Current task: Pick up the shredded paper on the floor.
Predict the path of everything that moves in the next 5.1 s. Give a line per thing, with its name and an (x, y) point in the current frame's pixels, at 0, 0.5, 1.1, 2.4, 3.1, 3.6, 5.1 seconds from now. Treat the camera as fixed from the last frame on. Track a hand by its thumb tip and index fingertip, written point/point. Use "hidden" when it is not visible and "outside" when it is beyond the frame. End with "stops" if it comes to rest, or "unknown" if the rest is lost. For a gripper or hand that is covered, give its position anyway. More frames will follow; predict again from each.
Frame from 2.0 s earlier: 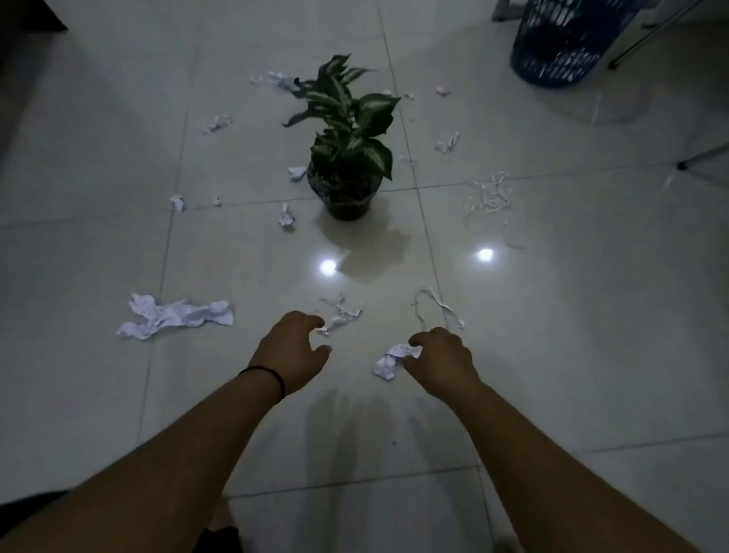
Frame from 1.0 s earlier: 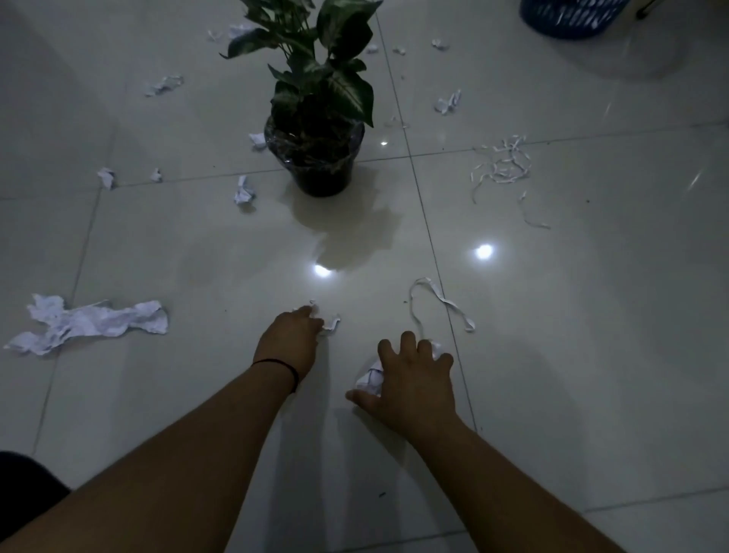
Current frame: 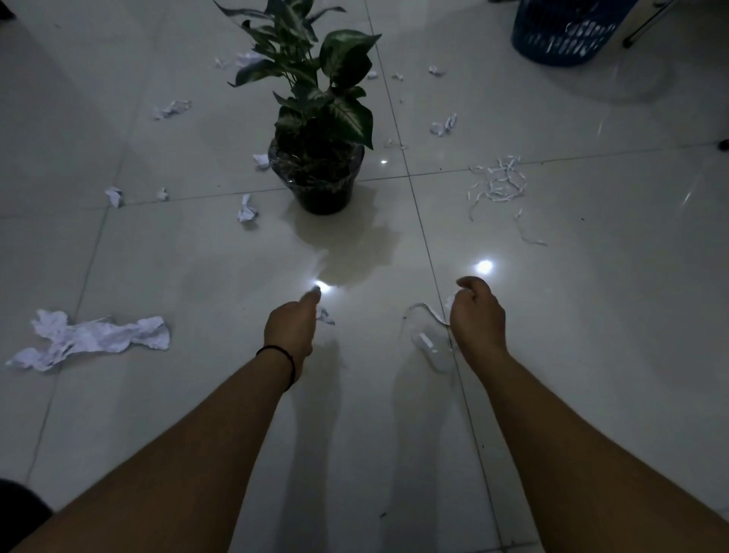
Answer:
large crumpled paper sheet: (91, 339) (91, 339) (91, 339) (43, 298) outside (4, 167) (44, 176)
small twisted paper shred: (325, 316) (330, 337) (183, 268) hidden hidden hidden hidden
long paper strip: (431, 319) (421, 333) (302, 272) (123, 287) hidden hidden hidden
crumpled paper wad: (247, 211) (247, 211) (247, 211) (247, 211) (247, 211) (247, 211) (166, 148)
left hand: (317, 301)/(326, 320) (311, 332)/(331, 329) (199, 268)/(208, 267) (0, 294)/(22, 310) outside outside (54, 159)/(40, 179)
right hand: (465, 293)/(458, 280) (419, 344)/(439, 332) (300, 270)/(296, 277) (116, 282)/(135, 305) (122, 171)/(112, 167) (152, 190)/(178, 170) (158, 144)/(174, 143)

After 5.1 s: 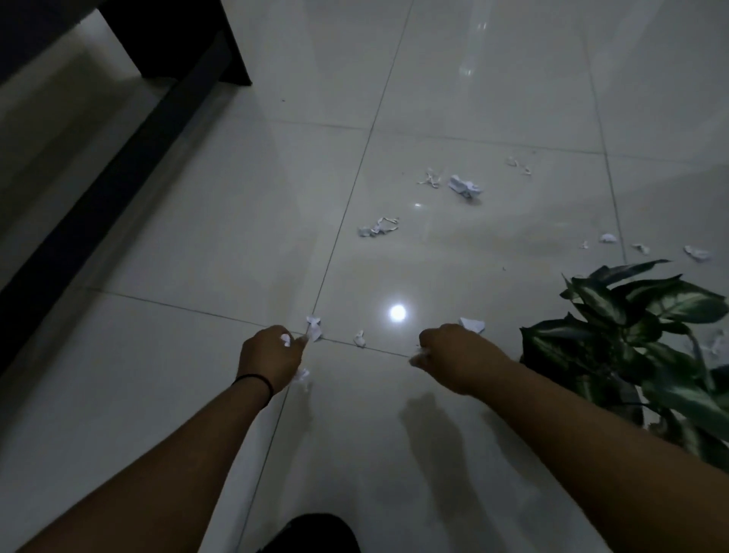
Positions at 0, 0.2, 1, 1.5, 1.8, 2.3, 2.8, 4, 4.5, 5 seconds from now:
large crumpled paper sheet: (286, 341) (308, 330) (336, 331) (349, 332) (338, 326) (352, 305) (521, 365) outside (696, 407) (652, 375)
tiny paper scrap: (360, 339) (360, 339) (360, 339) (357, 359) (356, 349) hidden hidden hidden hidden hidden
left hand: (302, 331)/(290, 360) (317, 333)/(314, 317) (355, 328)/(334, 339) (348, 334)/(345, 334) (347, 324)/(349, 321) (379, 322)/(369, 310) (565, 364)/(554, 386) outside (713, 409)/(701, 407) (665, 377)/(640, 373)
right hand: (412, 354)/(432, 363) (404, 339)/(423, 369) (462, 344)/(464, 312) (474, 343)/(469, 340) (445, 342)/(439, 343) (450, 345)/(451, 329) outside outside outside outside

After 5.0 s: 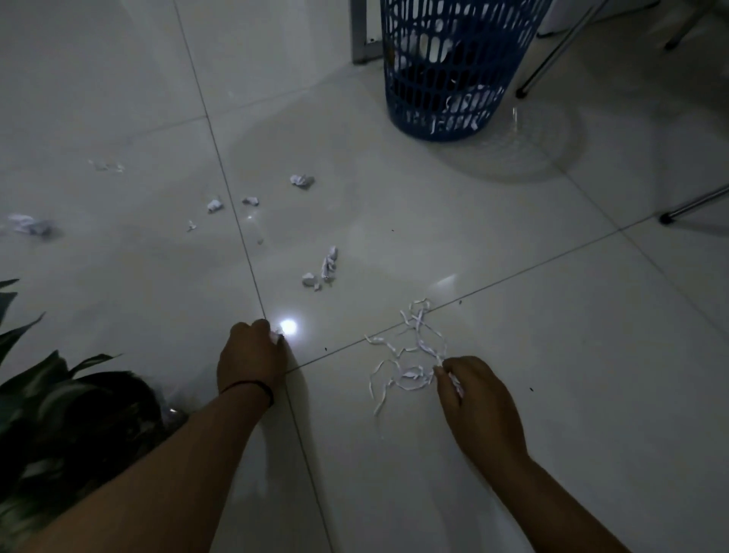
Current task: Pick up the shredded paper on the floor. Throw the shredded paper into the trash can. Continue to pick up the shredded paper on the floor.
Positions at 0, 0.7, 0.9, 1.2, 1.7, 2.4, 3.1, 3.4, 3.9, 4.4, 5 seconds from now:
large crumpled paper sheet: (276, 336) (300, 354) (285, 338) (276, 232) outside outside outside outside hidden hidden hidden
tangle of thin paper strips: (410, 353) (399, 366) (421, 331) (482, 237) outside outside outside outside hidden hidden hidden
left hand: (275, 335)/(264, 342) (310, 350)/(309, 336) (300, 330)/(292, 359) (314, 226)/(318, 245) outside outside outside outside outside (172, 185)/(171, 187) (158, 208)/(151, 207)
right hand: (441, 373)/(442, 382) (429, 368)/(415, 363) (434, 315)/(442, 327) (499, 195)/(513, 215) outside outside outside outside outside (327, 236)/(332, 239) (319, 252)/(314, 259)

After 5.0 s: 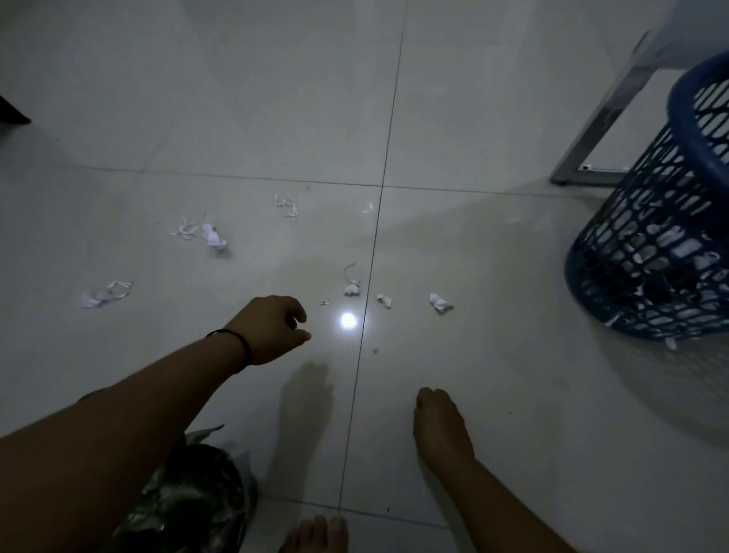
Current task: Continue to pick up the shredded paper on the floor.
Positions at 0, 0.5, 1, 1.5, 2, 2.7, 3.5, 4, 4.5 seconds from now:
left hand: (312, 329)/(306, 314) (315, 279)/(316, 271) (343, 257)/(349, 250) (356, 287)/(350, 265) (354, 261)/(346, 264) (336, 299)/(319, 291) (283, 270)/(280, 271) unknown
right hand: (427, 408)/(420, 419) (462, 289)/(449, 278) (439, 273)/(457, 279) (423, 308)/(439, 296) (414, 266)/(420, 276) (379, 300)/(387, 296) (380, 327)/(386, 332) (370, 353)/(376, 343) (331, 242)/(332, 251)

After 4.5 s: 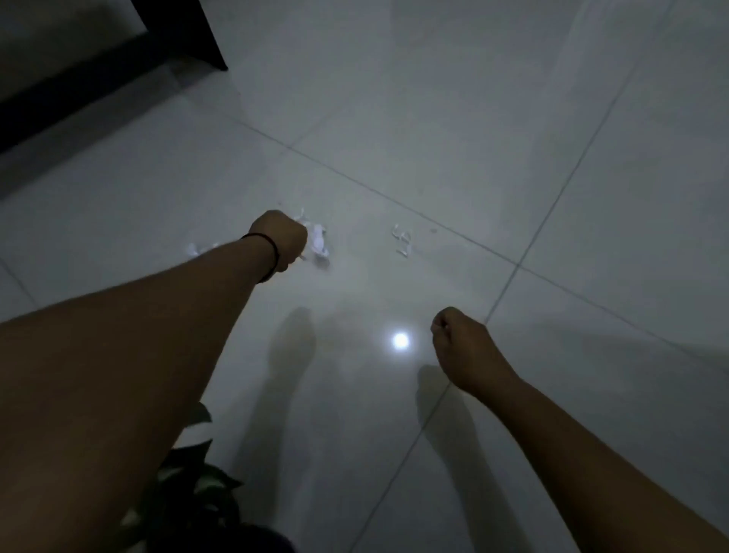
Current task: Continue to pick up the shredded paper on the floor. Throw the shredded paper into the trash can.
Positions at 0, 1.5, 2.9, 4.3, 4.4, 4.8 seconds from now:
looped paper shred clump: (199, 249) (217, 250) (283, 217) (322, 108) (344, 91) outside
oblong crumpled paper piece: (317, 239) (317, 239) (407, 234) (448, 110) (473, 82) outside
small cluster of paper strips: (300, 224) (300, 224) (302, 222) (345, 111) (366, 103) (536, 50)
thin paper shreds: (402, 239) (402, 239) (400, 234) (446, 162) (466, 146) outside
right hand: (439, 325)/(435, 333) (311, 226)/(328, 224) (397, 218)/(410, 211) (446, 114)/(445, 134) (471, 82)/(468, 111) outside

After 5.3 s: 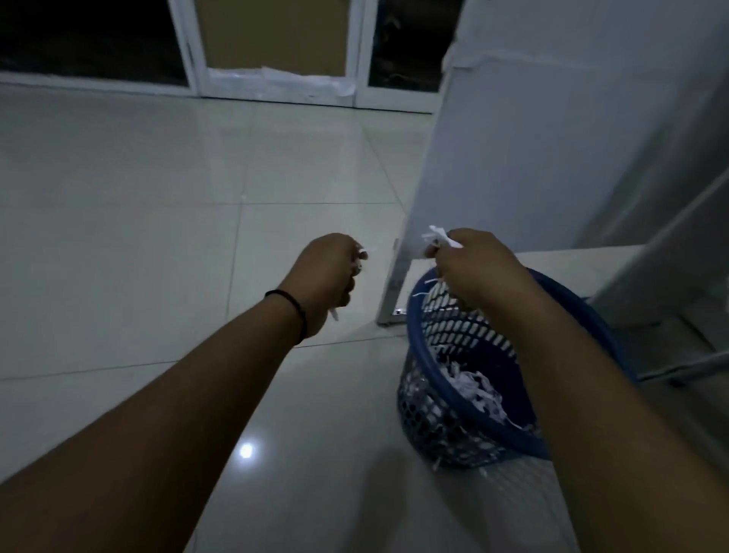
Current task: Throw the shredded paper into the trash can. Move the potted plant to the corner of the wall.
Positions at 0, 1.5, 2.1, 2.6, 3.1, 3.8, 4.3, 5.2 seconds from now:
left hand: (353, 255)/(359, 260) (427, 300)/(436, 293) unknown
right hand: (439, 244)/(426, 261) (519, 339)/(510, 352) outside outside outside outside unknown

